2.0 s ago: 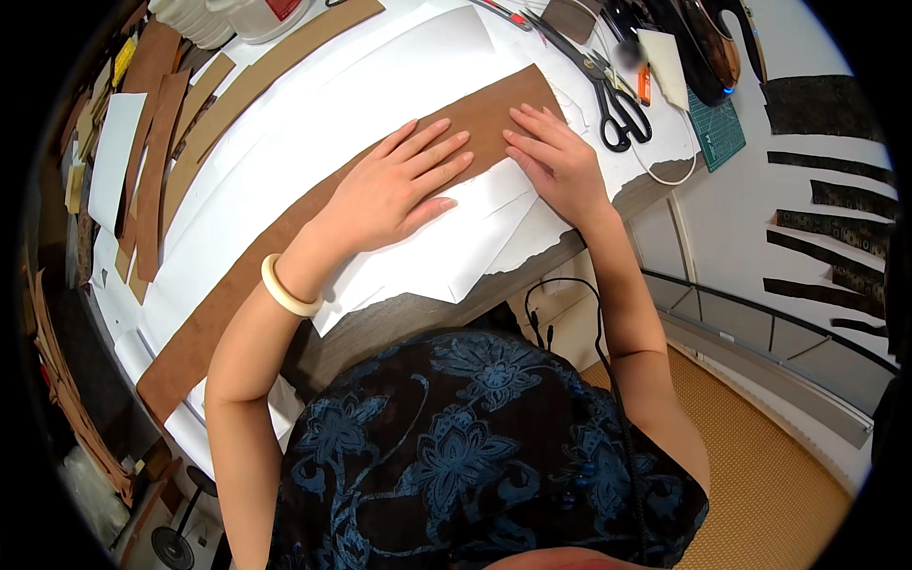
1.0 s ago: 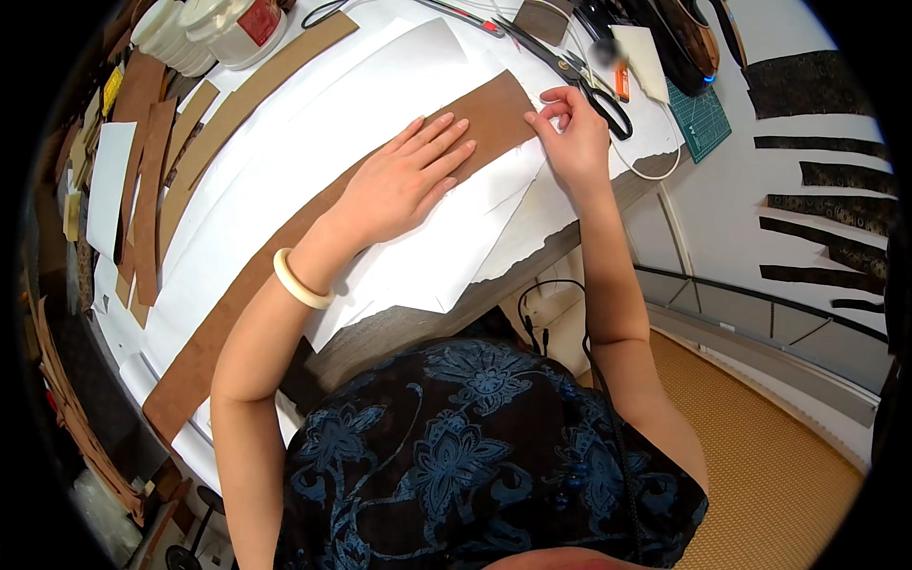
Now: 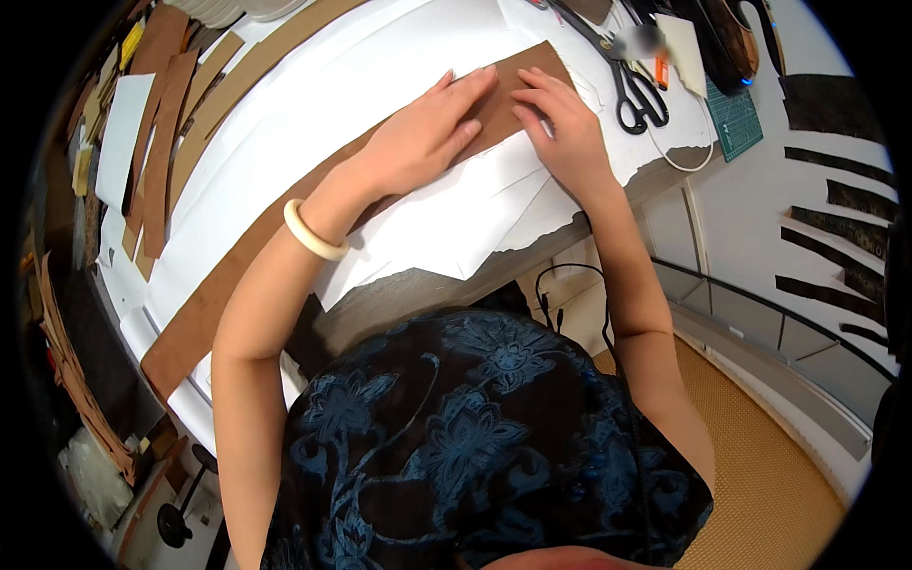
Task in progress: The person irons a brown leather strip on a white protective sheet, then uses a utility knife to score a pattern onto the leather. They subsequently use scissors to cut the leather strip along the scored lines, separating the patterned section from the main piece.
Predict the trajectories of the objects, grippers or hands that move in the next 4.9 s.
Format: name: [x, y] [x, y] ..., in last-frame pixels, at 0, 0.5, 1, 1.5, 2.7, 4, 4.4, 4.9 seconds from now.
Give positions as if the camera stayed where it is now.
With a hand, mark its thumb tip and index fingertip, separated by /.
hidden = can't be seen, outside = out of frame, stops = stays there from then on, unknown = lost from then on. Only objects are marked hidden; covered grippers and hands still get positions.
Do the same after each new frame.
long wide brown leather strip: [339, 174] [347, 209] [348, 211] [351, 208] [359, 208] stops
left hand: [476, 119]/[500, 78] [450, 141]/[476, 106] [451, 147]/[488, 122] [453, 149]/[490, 128] [448, 147]/[489, 135] [457, 155]/[498, 141] [458, 144]/[498, 137] [453, 145]/[492, 136]
right hand: [519, 109]/[521, 96] [519, 108]/[519, 96] [520, 109]/[519, 97] [523, 109]/[519, 96] [743, 8]/[770, 17] unknown

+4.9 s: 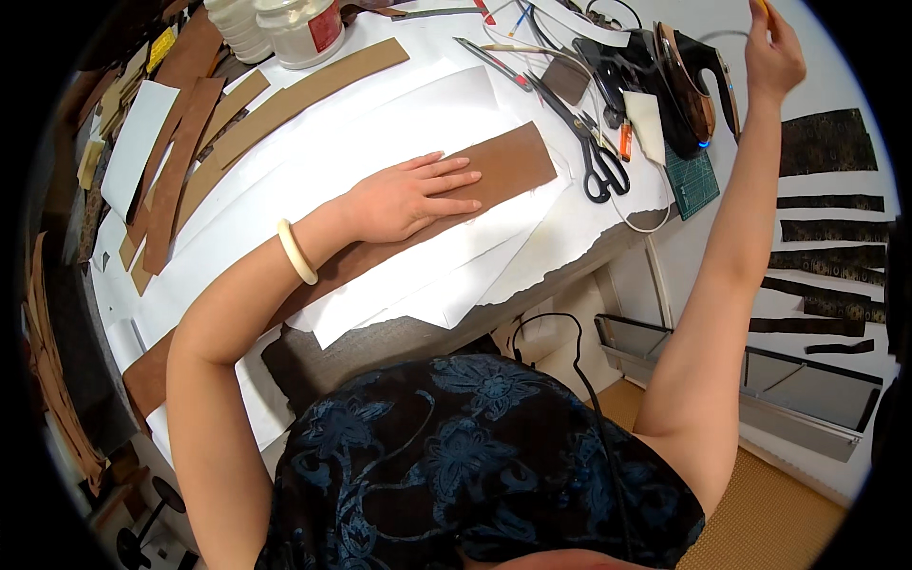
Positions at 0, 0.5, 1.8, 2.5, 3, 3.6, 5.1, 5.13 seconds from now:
mini iron with yellow handle: [760, 7] [559, 159] [571, 146] [559, 155] [567, 148] [569, 145] [541, 140] [540, 141]
right hand: [754, 7]/[762, 3] [580, 159]/[589, 151] [588, 151]/[598, 151] [582, 156]/[591, 152] [587, 147]/[595, 142] [586, 142]/[594, 139] [560, 137]/[570, 129] [558, 138]/[569, 130]

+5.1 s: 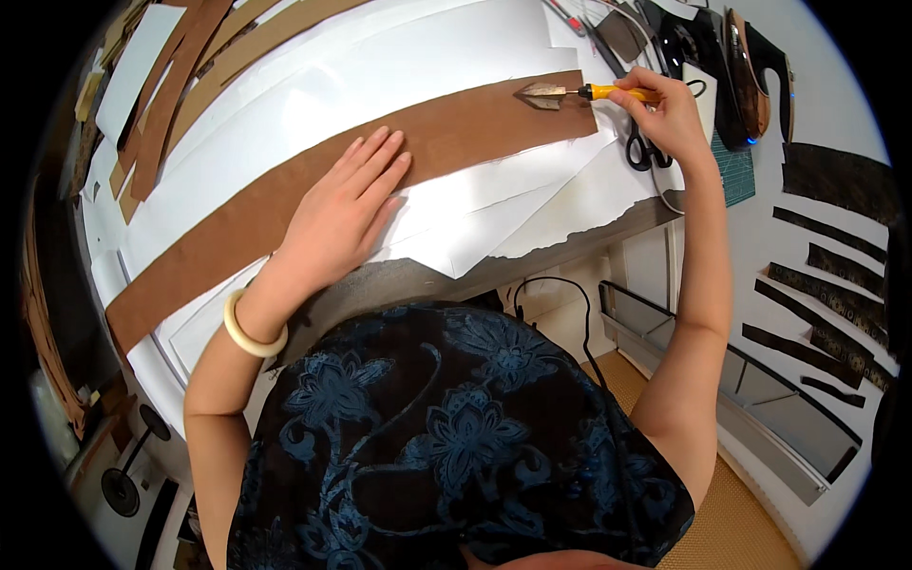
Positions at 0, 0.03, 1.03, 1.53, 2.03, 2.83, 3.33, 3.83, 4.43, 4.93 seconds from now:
mini iron with yellow handle: [589, 91] [587, 91] [557, 104] [554, 119] [530, 98] [503, 125] [484, 124] [461, 132] [416, 129] [403, 128]
left hand: [393, 198]/[408, 151] [388, 203]/[401, 155] [395, 222]/[398, 171] [400, 226]/[396, 171] [402, 229]/[397, 171] [400, 232]/[383, 166] [361, 247]/[345, 191] unknown
right hand: [610, 92]/[622, 86] [609, 93]/[621, 87] [583, 105]/[595, 96] [579, 114]/[591, 103] [555, 100]/[573, 93] [525, 125]/[545, 113] [509, 123]/[528, 109] [483, 130]/[504, 115] [437, 130]/[461, 112] [424, 129]/[448, 112]

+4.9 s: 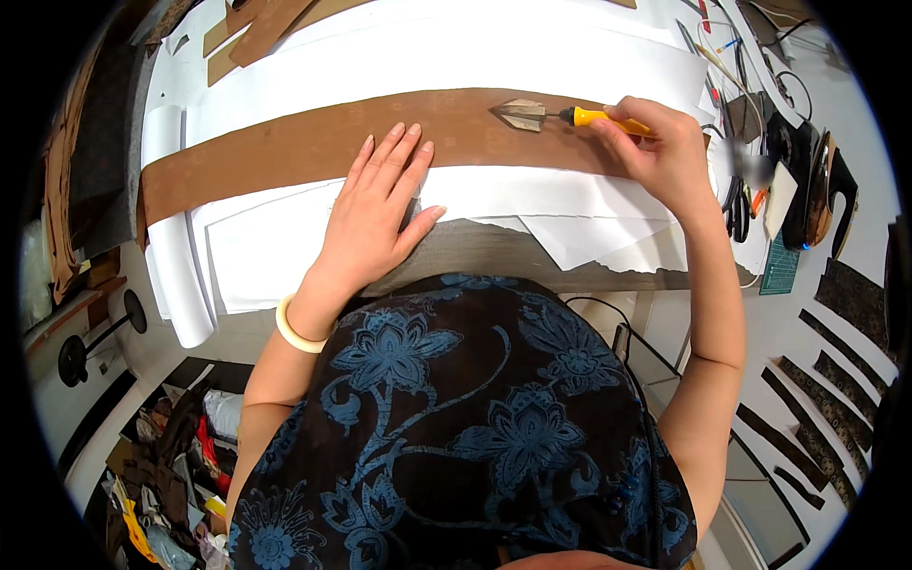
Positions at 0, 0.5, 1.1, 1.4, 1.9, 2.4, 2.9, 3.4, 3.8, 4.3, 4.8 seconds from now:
mini iron with yellow handle: [573, 115] [542, 114] [521, 132] [524, 132] [517, 130] [510, 118] [471, 108] [453, 110] [453, 114] [453, 114] [446, 137]
left hand: [438, 206]/[433, 143] [444, 205]/[438, 142] [402, 197]/[388, 135] [379, 204]/[361, 145] [388, 210]/[373, 152] unknown
right hand: [595, 126]/[616, 122] [563, 126]/[588, 122] [546, 139]/[571, 130] [547, 137]/[571, 128] [541, 136]/[561, 124] [533, 123]/[560, 117] [492, 116]/[522, 112] [474, 117]/[505, 110] [473, 120]/[502, 112] [477, 120]/[503, 109] [469, 141]/[494, 125]

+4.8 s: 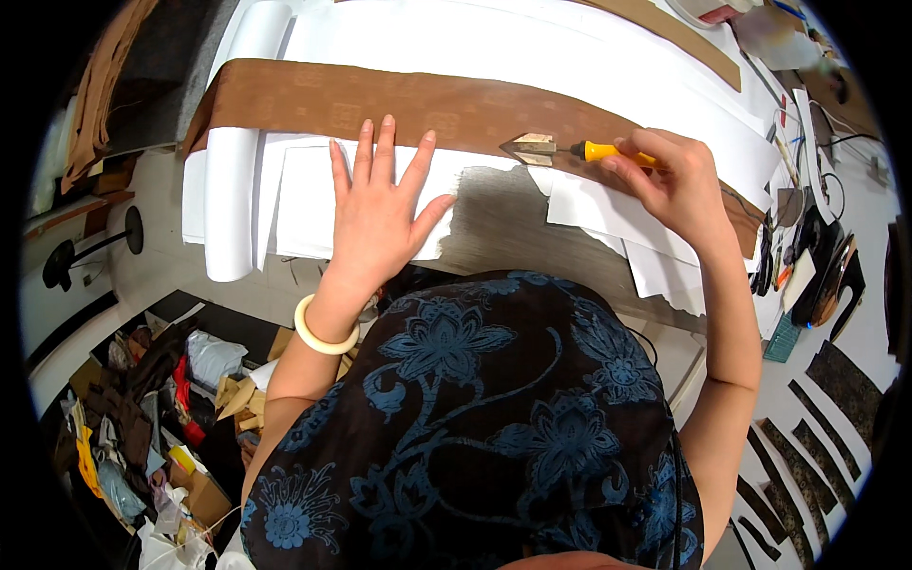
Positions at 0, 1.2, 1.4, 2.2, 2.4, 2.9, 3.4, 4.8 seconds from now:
long wide brown leather strip: [533, 128] [533, 128] [533, 128] [533, 128] [533, 128] [489, 121] stops
mini iron with yellow handle: [584, 150] [795, 76] [827, 71] [509, 129] [495, 126] [483, 121] [481, 120] [516, 51]
left hand: [448, 196]/[429, 135] [428, 193]/[419, 135] [444, 193]/[428, 131] [422, 186]/[393, 131] [407, 182]/[360, 129] [294, 130]/[271, 134] [292, 128]/[288, 120] [300, 120]/[281, 109]

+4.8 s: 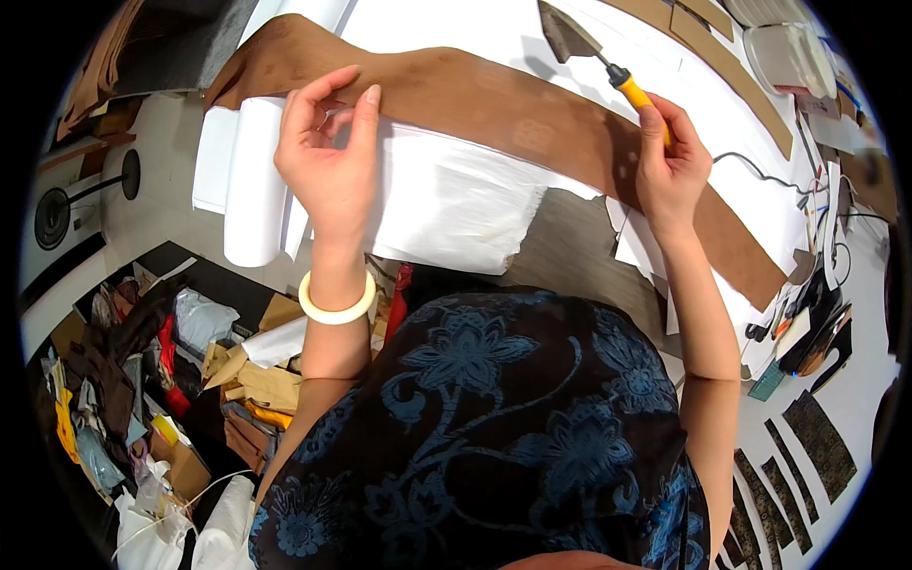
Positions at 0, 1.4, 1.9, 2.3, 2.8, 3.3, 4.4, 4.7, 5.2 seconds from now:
long wide brown leather strip: [559, 128] [559, 131] [557, 130] [559, 130] [558, 131] [558, 131] [550, 135] [539, 133] [542, 126]
mini iron with yellow handle: [620, 78] [612, 79] [579, 115] [544, 113] [542, 121] [510, 115] [479, 80] [474, 79] [496, 106]
right hand: [639, 107]/[639, 95] [630, 104]/[627, 96] [612, 134]/[616, 110] [573, 127]/[581, 108] [569, 135]/[575, 113] [541, 127]/[547, 110] [508, 89]/[522, 82] [499, 91]/[523, 90] [518, 121]/[538, 124]

